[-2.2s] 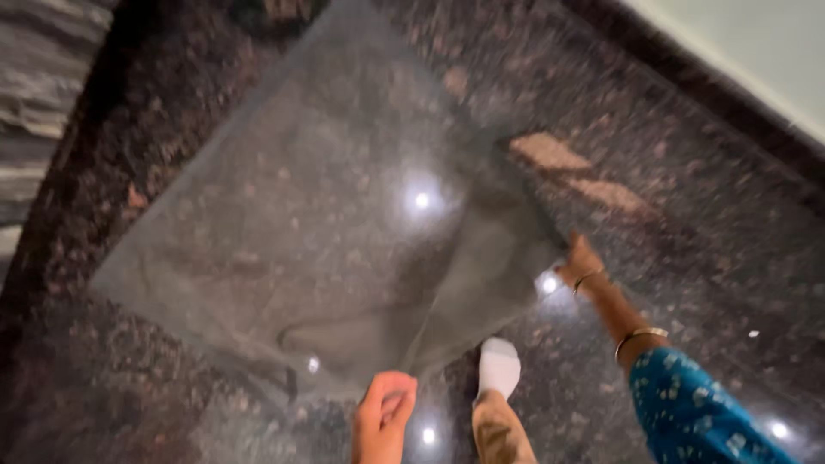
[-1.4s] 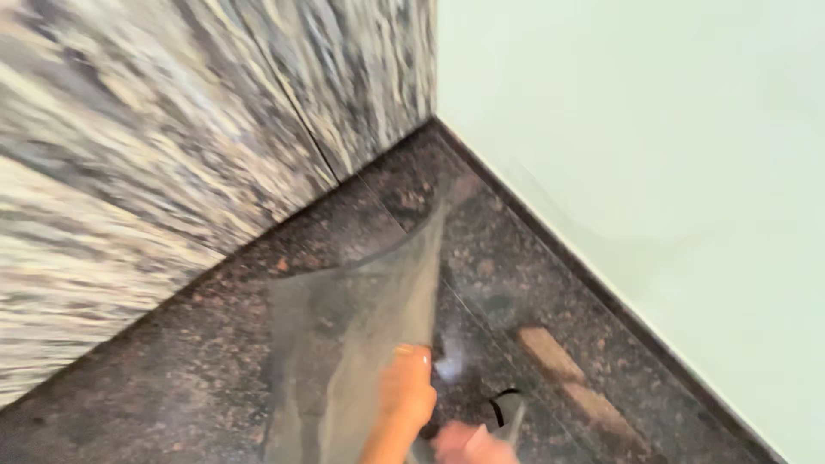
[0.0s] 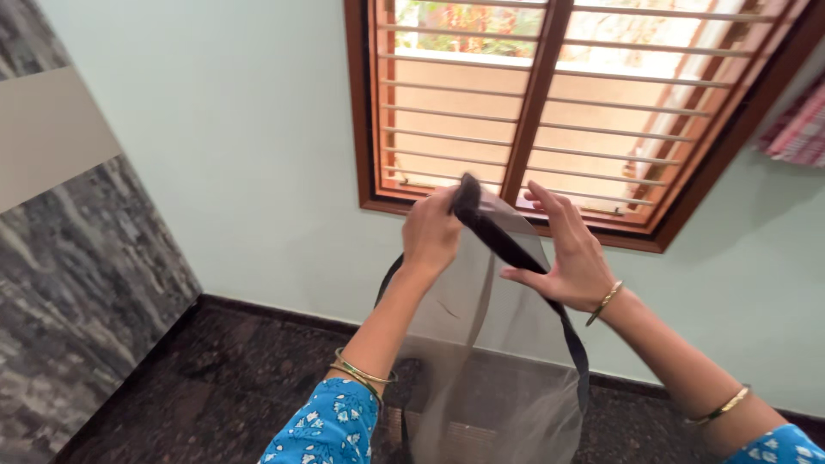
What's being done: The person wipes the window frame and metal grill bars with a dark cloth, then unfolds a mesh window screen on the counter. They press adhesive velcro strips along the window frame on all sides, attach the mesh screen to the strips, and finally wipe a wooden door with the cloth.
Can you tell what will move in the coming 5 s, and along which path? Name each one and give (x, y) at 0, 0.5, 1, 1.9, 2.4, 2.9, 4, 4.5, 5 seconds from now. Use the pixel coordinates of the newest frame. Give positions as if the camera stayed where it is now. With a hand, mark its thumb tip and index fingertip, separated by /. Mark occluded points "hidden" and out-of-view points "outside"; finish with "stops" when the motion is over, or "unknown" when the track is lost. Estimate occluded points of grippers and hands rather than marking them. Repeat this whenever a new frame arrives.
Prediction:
mesh window screen with black border: (492, 348) (544, 329) (534, 308) (506, 172) outside outside outside outside outside
left hand: (463, 203)/(467, 195) (416, 300)/(410, 288) (339, 167)/(336, 167) (442, 54)/(424, 43) outside outside outside outside outside
right hand: (505, 270)/(535, 183) (669, 128)/(682, 127) (778, 168)/(808, 149) (564, 23)/(567, 7) outside outside outside outside outside

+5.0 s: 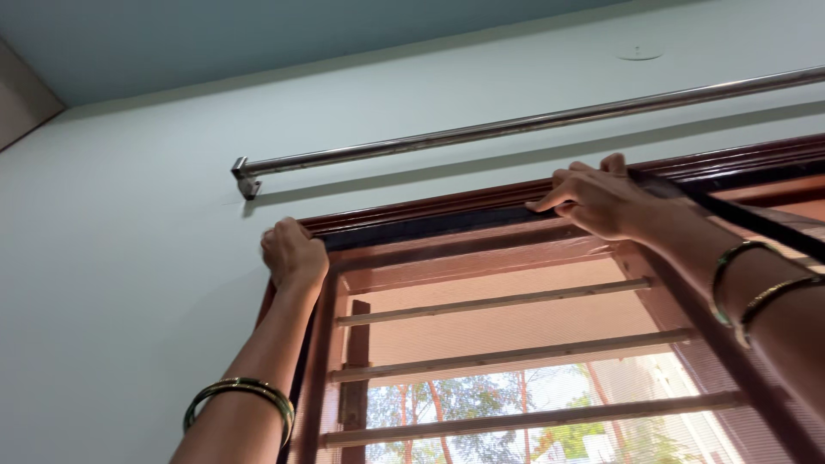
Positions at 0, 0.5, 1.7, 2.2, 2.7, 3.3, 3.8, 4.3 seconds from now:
mesh window screen with black border: (554, 348) (548, 359) (652, 348) (661, 340) (693, 331) (632, 339) (681, 320) (681, 322)
left hand: (302, 241)/(293, 230) (528, 240)/(513, 203) (657, 225)/(604, 190) (617, 238)/(584, 197) (710, 221)/(673, 185) (809, 219)/(774, 177) outside/(791, 159) outside
right hand: (562, 206)/(539, 213) (602, 223)/(556, 204) (784, 146)/(716, 153) (706, 185)/(681, 184) outside/(782, 158) outside/(812, 153) outside outside

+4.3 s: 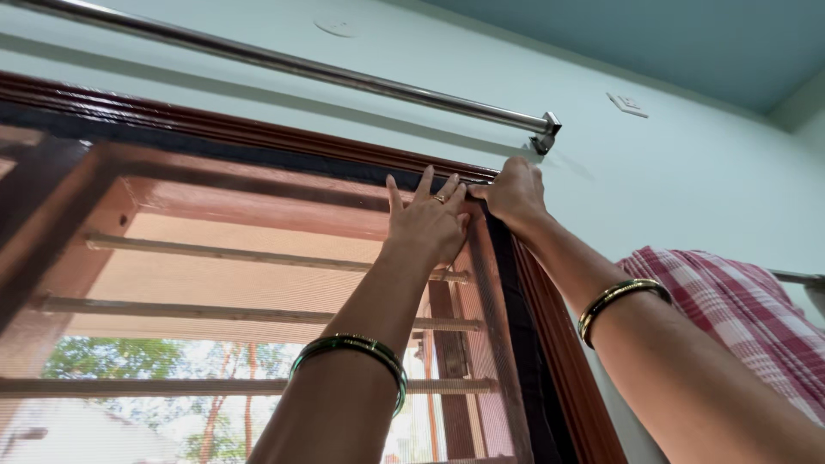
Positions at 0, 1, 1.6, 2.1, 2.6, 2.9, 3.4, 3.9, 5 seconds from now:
mesh window screen with black border: (245, 309) (279, 326) (260, 375) (261, 398) outside outside outside outside outside
left hand: (466, 213)/(463, 183) (503, 230)/(489, 194) (530, 277)/(505, 226) (556, 369)/(527, 298) (565, 395)/(529, 318) outside/(547, 405) outside/(573, 448) outside/(591, 449) outside
right hand: (470, 189)/(497, 198) (491, 286)/(520, 285) (517, 325)/(544, 333) (535, 422)/(573, 419) outside outside outside outside outside

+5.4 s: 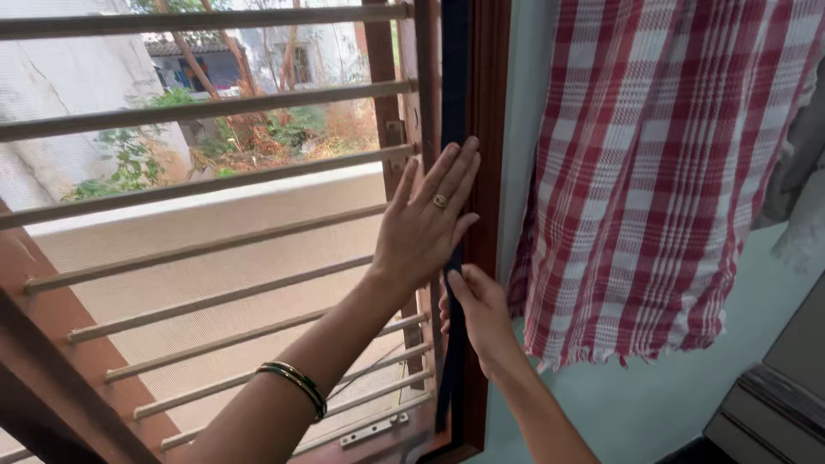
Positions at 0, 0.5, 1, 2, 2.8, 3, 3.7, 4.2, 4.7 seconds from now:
mesh window screen with black border: (226, 219) (244, 224) (252, 285) (235, 355) (254, 364) (256, 354) (264, 353) (255, 367) (264, 377)
left hand: (483, 217)/(480, 154) (487, 219)/(488, 157) (483, 296)/(478, 242) (482, 312)/(485, 263) (486, 315)/(477, 262) (486, 319)/(474, 269) (486, 331)/(479, 290) (458, 424)/(478, 374) (457, 420)/(481, 379)
right hand: (452, 274)/(446, 293) (459, 265)/(455, 288) (450, 350)/(442, 369) (416, 459)/outside (467, 444)/outside (455, 430)/(451, 451) (441, 410)/(445, 433) (442, 429)/(450, 443) (441, 442)/(450, 460)

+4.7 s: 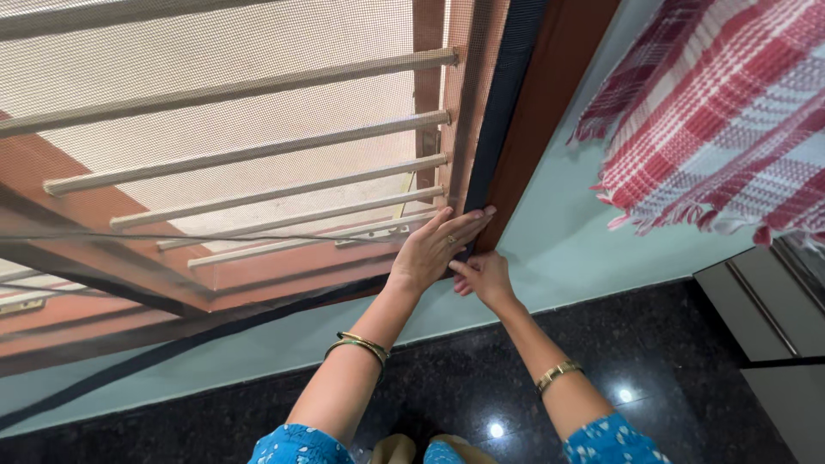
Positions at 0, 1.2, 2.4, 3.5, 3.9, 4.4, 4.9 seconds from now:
mesh window screen with black border: (239, 161) (237, 180) (222, 182) (165, 176) (164, 173) (171, 174) (187, 167)
left hand: (464, 240)/(504, 204) (390, 258)/(379, 265) (336, 291)/(317, 280) (268, 294)/(264, 293) (255, 290)/(246, 304) (186, 303)/(183, 304) (180, 305)/(175, 316)
right hand: (442, 257)/(449, 274) (446, 256)/(462, 271) (450, 256)/(460, 267) (353, 276)/(357, 284) (346, 281)/(360, 293) (279, 291)/(300, 298) (276, 301)/(298, 307)

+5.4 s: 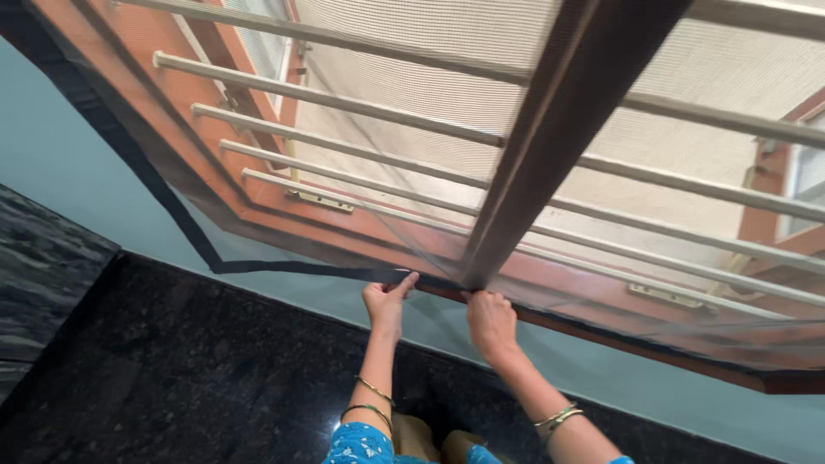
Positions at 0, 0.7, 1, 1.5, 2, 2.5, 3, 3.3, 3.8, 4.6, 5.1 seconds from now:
mesh window screen with black border: (503, 142) (434, 143) (447, 137) (454, 141) (447, 123) (426, 118) (416, 105) (419, 80) (393, 89) (409, 77) (411, 20)
left hand: (425, 260)/(416, 260) (388, 260)/(381, 265) (385, 259)/(381, 256) (312, 234)/(308, 231) (286, 232)/(281, 228) (254, 214)/(248, 212) (252, 209)/(240, 212) (245, 221)/(225, 227) (241, 233)/(224, 236) (228, 206)/(226, 217) (217, 205)/(198, 211)
right hand: (459, 282)/(472, 301) (401, 276)/(412, 294) (406, 268)/(413, 282) (392, 268)/(406, 284) (345, 250)/(355, 258) (333, 249)/(350, 260) (278, 228)/(287, 234) (239, 216)/(265, 229) (241, 225)/(241, 232) (234, 210)/(241, 219) (189, 224)/(191, 202)

